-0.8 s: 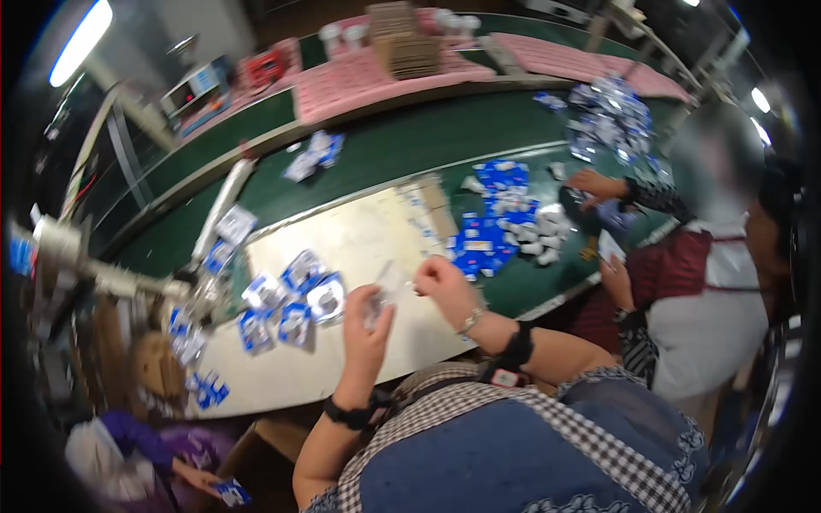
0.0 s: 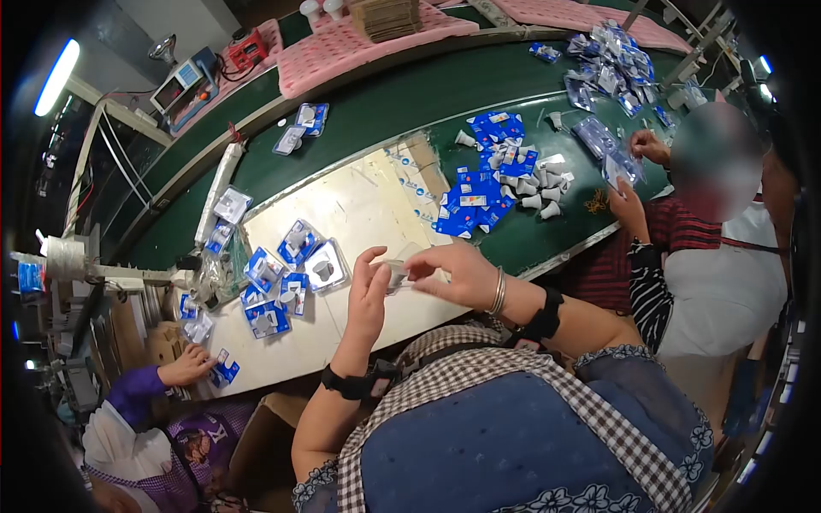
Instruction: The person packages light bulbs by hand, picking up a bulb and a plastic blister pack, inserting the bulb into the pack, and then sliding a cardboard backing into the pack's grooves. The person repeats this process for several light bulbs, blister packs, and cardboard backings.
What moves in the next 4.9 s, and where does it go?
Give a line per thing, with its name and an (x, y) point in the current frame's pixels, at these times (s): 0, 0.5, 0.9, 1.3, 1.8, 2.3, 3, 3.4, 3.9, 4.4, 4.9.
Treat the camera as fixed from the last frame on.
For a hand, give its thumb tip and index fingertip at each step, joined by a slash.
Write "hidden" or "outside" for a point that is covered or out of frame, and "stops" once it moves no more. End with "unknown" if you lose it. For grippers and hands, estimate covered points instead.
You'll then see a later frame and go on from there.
clear plastic blister shell: (398, 268) (412, 261) (420, 257) (441, 250) (454, 244) (434, 251) (415, 254) (405, 265) (380, 263) (360, 274) (361, 284)
small white light bulb: (395, 274) hidden hidden hidden hidden hidden hidden hidden hidden (378, 247) (528, 183)
left hand: (381, 267)/(385, 252) (411, 269)/(398, 251) (420, 264)/(408, 242) (435, 252)/(434, 245) (449, 243)/(446, 237) (419, 245)/(417, 242) (401, 264)/(403, 252) (396, 274)/(396, 255) (367, 282)/(370, 265) (339, 277)/(348, 265) (336, 289)/(347, 280)
right hand: (421, 281)/(414, 275) (420, 267)/(423, 266) (416, 256)/(412, 260) (419, 254)/(427, 268) (432, 252)/(436, 258) (411, 251)/(412, 266) (406, 263)/(409, 269) (398, 265)/(404, 273) (379, 270)/(378, 273) (363, 261)/(375, 245) (515, 180)/(529, 179)

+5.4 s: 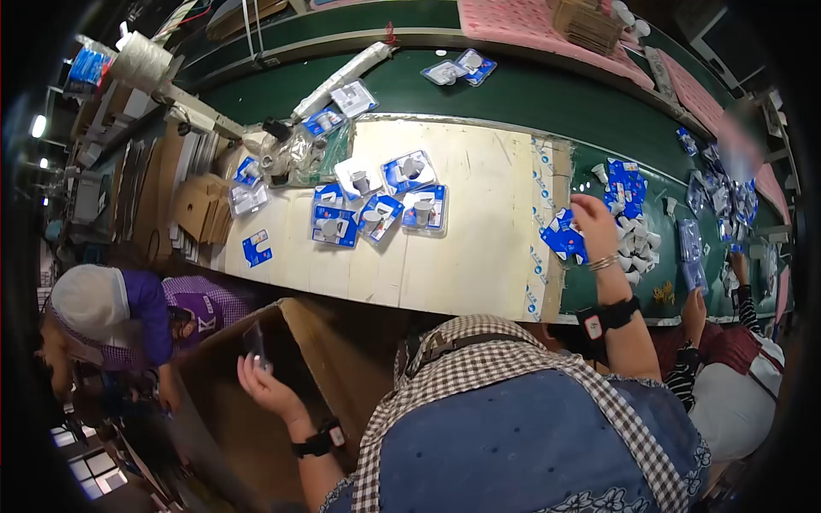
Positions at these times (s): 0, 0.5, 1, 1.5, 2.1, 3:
bulb blister pack with blue card: (333, 228) (333, 228) (335, 230) (358, 234) (443, 241) (479, 245)
left hand: (260, 365)/(256, 353) (303, 286)/(289, 270) (312, 231)/(312, 215) (328, 231)/(327, 206) (424, 252)/(426, 239) (468, 241)/(469, 244)
right hand: (573, 209)/(572, 200) (380, 245)/(377, 240) (384, 236)/(385, 224) (354, 278)/(366, 196) (429, 276)/(446, 220) (481, 260)/(479, 225)

